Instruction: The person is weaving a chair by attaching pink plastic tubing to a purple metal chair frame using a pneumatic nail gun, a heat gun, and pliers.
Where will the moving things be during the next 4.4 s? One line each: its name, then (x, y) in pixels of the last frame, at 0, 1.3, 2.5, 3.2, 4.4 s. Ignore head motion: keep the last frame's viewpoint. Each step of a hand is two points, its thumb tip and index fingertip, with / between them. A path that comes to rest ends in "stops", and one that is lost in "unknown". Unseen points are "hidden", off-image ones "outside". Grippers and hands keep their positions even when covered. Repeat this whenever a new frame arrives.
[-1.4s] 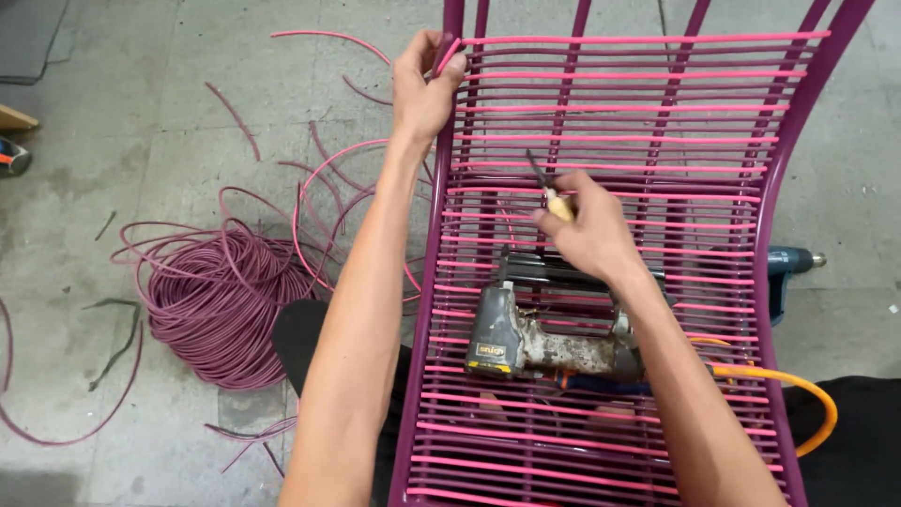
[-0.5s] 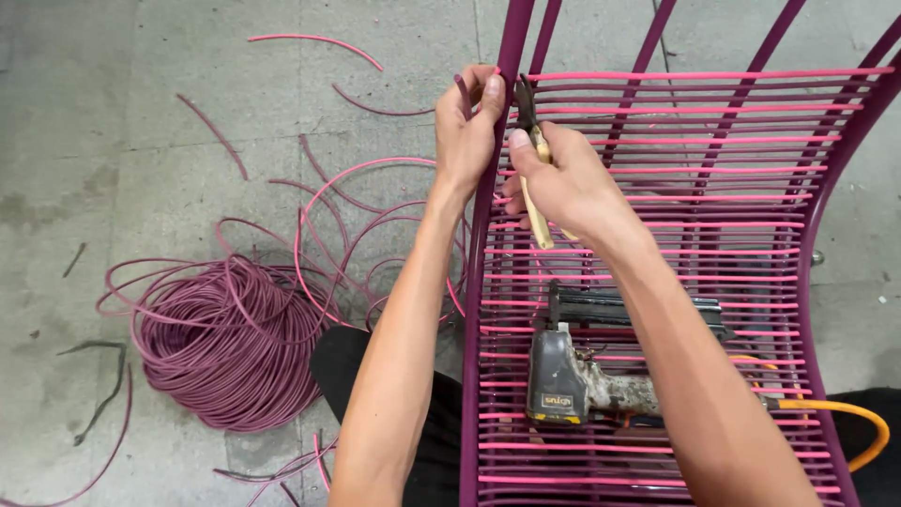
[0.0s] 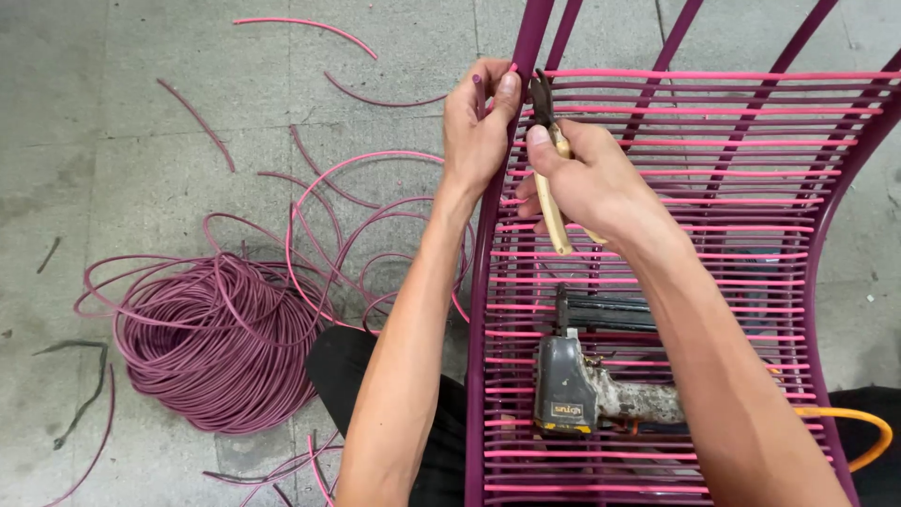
cream-handled cutting pliers: (548, 152) (540, 144) (664, 92) (685, 243) (731, 329)
pair of pink and purple tubing strands: (481, 90) (473, 84) (526, 113) (578, 96) (609, 265)
left hand: (515, 72)/(522, 74) (502, 64)/(504, 76) (531, 81)/(500, 80) (589, 77)/(583, 78) (712, 264)/(715, 203)
right hand: (531, 130)/(524, 158) (517, 107)/(521, 155) (633, 91)/(641, 73) (654, 233)/(674, 209) (754, 218)/(710, 194)

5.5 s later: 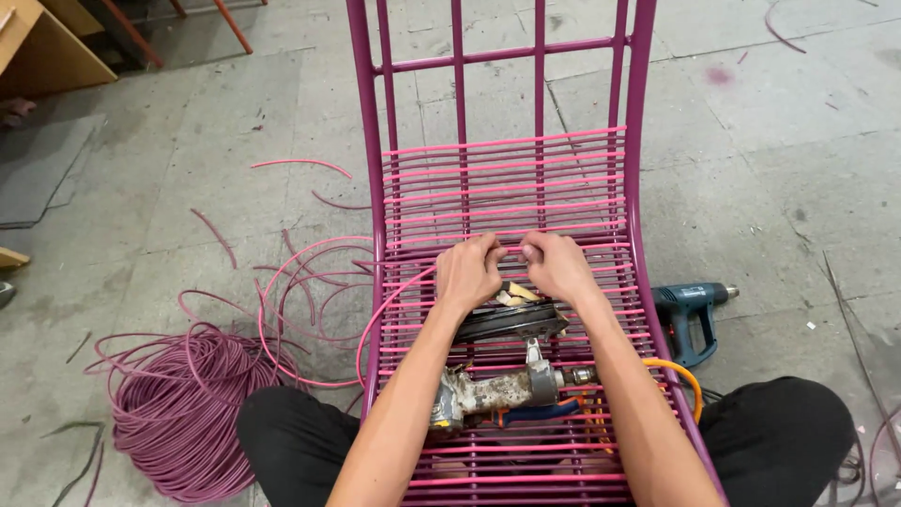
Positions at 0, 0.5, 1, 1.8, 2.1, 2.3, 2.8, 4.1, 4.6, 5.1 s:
pair of pink and purple tubing strands: (458, 258) (465, 259) (464, 256) (448, 261) (449, 261) (447, 260) (449, 259) (477, 259) (474, 261) (467, 263)
left hand: (502, 250)/(495, 250) (501, 252)/(496, 250) (500, 250)/(495, 248) (490, 250)/(482, 251) (491, 249)/(481, 250) (490, 249)/(481, 249) (491, 248)/(481, 248) (525, 260)/(518, 259) stops
right hand: (529, 248)/(524, 250) (529, 255)/(525, 254) (524, 252)/(523, 251) (579, 194)/(579, 184) (569, 189)/(565, 184) (575, 200)/(567, 184) (574, 211)/(564, 183) (547, 262)/(546, 271) (553, 255)/(551, 276) (561, 252)/(552, 265)

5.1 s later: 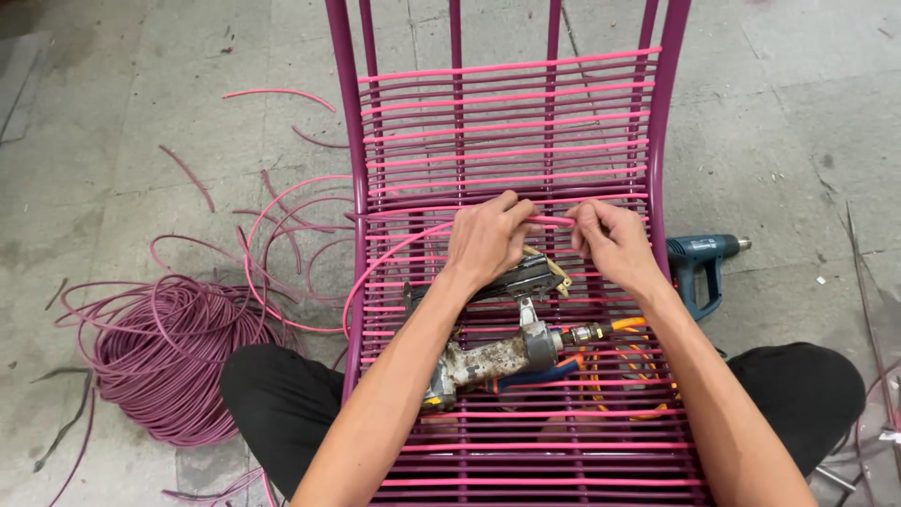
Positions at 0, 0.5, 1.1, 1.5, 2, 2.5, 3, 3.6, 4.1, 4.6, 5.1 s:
cream-handled cutting pliers: (542, 263) (542, 263) (542, 263) (542, 263) (542, 263) (542, 263) (542, 263) (542, 263) (542, 263) (542, 263) (520, 246)
pair of pink and purple tubing strands: (472, 223) (477, 219) (475, 231) (486, 241) (490, 207) (518, 209) (534, 173) (519, 99) (526, 85) (511, 77) (517, 107)
left hand: (537, 226)/(535, 213) (534, 224)/(545, 213) (551, 233)/(540, 209) (444, 254)/(450, 250) (452, 215)/(457, 210) (554, 199)/(566, 201) (579, 169)/(594, 149) (599, 69)/(601, 63) (581, 75)/(600, 60) (593, 56)/(599, 46) (589, 78)/(596, 73)
right hand: (579, 209)/(567, 223) (584, 209)/(567, 233) (580, 220)/(576, 226) (620, 199)/(609, 196) (618, 197)/(616, 184) (624, 206)/(607, 205) (617, 158)/(605, 161) (653, 55)/(646, 39) (661, 49)/(640, 44) (637, 142)/(644, 127) (562, 301)/(500, 270)

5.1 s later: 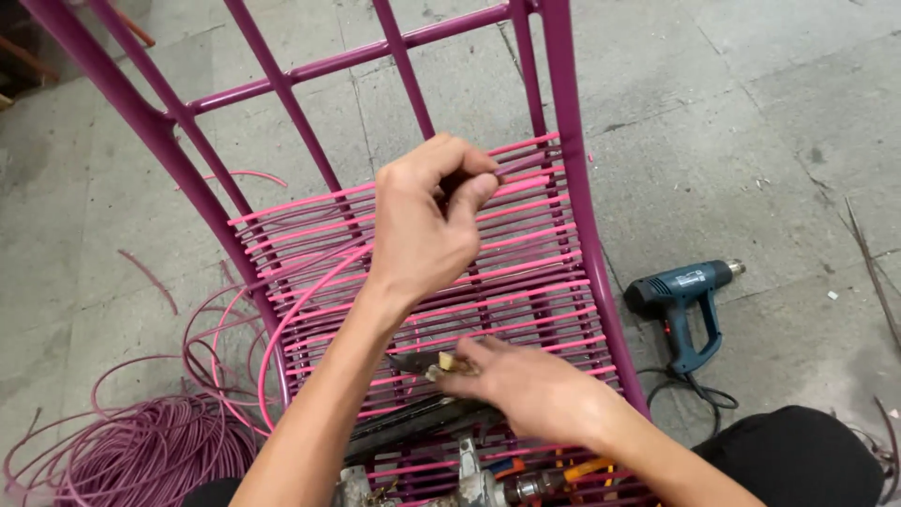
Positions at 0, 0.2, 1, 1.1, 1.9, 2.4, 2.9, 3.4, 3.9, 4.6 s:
cream-handled cutting pliers: (442, 363) (435, 368) (654, 249) (624, 257) (592, 253) (537, 311) (499, 361) stops
pair of pink and purple tubing strands: (394, 228) (394, 243) (402, 257) (415, 245) (415, 243) (396, 212) (419, 175) (416, 177) stops
left hand: (478, 178)/(483, 175) (487, 195)/(490, 192) (496, 205)/(520, 185) (509, 205)/(537, 182) (508, 203)/(538, 179) (506, 161)/(521, 142) (518, 129)/(520, 125) (518, 130)/(519, 132) (523, 138)/(523, 132) (502, 143)/(524, 124)
right hand: (511, 405)/(435, 379) (438, 382)/(431, 356) (601, 235)/(606, 210) (588, 239)/(583, 230) (563, 228)/(561, 233) (497, 316)/(532, 298) (511, 323)/(515, 300) (582, 108)/(588, 95) (566, 111)/(561, 98) (559, 107)/(558, 99)

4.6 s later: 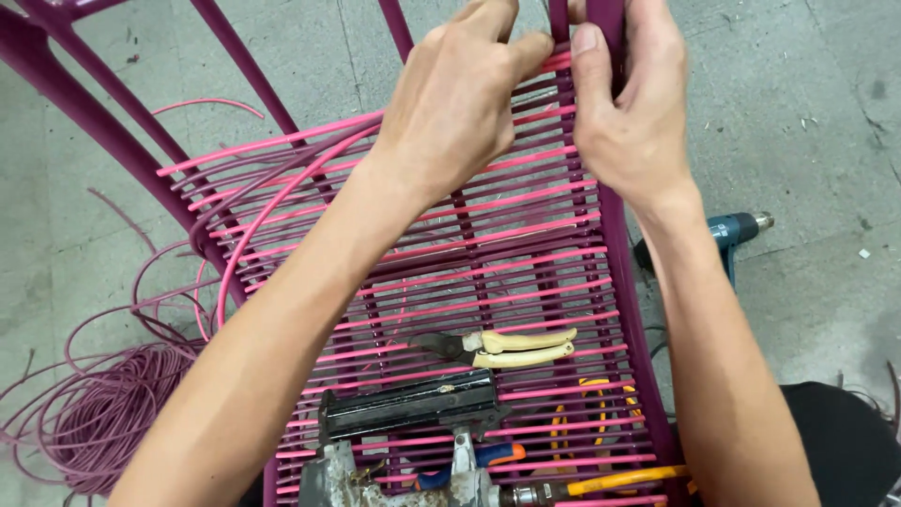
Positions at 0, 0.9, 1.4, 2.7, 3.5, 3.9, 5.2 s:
gray pneumatic nail gun: (405, 452) (405, 452) (405, 452) (405, 452) (439, 472) (629, 388) (665, 219)
pair of pink and purple tubing strands: (383, 124) (399, 114) (398, 108) (398, 112) (402, 129) (395, 127) (382, 150)
left hand: (502, 78)/(532, 51) (533, 66)/(524, 59) (549, 49)/(538, 44) (542, 69)/(561, 31) (539, 74)/(528, 78) (527, 78)/(524, 76) (494, 115)/(512, 85)
right hand: (582, 26)/(581, 14) (598, 31)/(593, 17) (609, 16)/(611, 14) (638, 109)/(652, 58) outside/(363, 494) (619, 441)/(607, 357) (629, 275)/(657, 257)

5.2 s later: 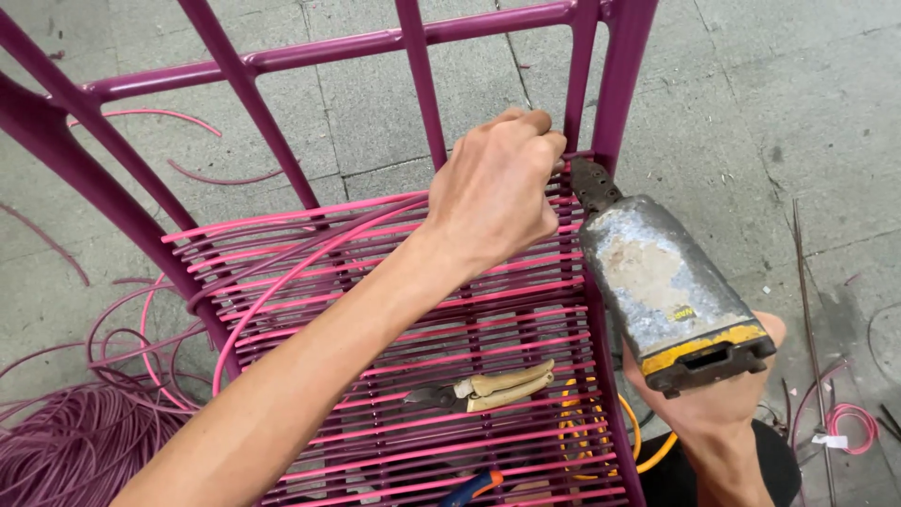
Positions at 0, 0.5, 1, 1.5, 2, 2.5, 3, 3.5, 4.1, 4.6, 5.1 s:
gray pneumatic nail gun: (662, 289) (661, 291) (658, 289) (666, 284) (671, 292) outside outside stops
pair of pink and purple tubing strands: (411, 204) (414, 205) (415, 204) (416, 200) (427, 196) (430, 198) (450, 216) (450, 214) (385, 240) (377, 252) (370, 235)
left hand: (524, 185)/(543, 161) (526, 187)/(545, 164) (529, 190)/(545, 165) (528, 190)/(545, 163) (542, 175)/(556, 157) (568, 163)/(559, 164) (586, 170)/(575, 169) (572, 178)/(584, 138) (448, 215)/(454, 190) (427, 250)/(438, 215) (447, 190)/(460, 186)
right hand: (626, 333)/(653, 321) (622, 335)/(650, 330) (609, 343)/(649, 330) (607, 342)/(635, 319) (614, 317)/(641, 302) outside outside (606, 180)/(595, 161) (576, 180)/(572, 173) (562, 187)/(558, 166) (595, 203)/(602, 180)

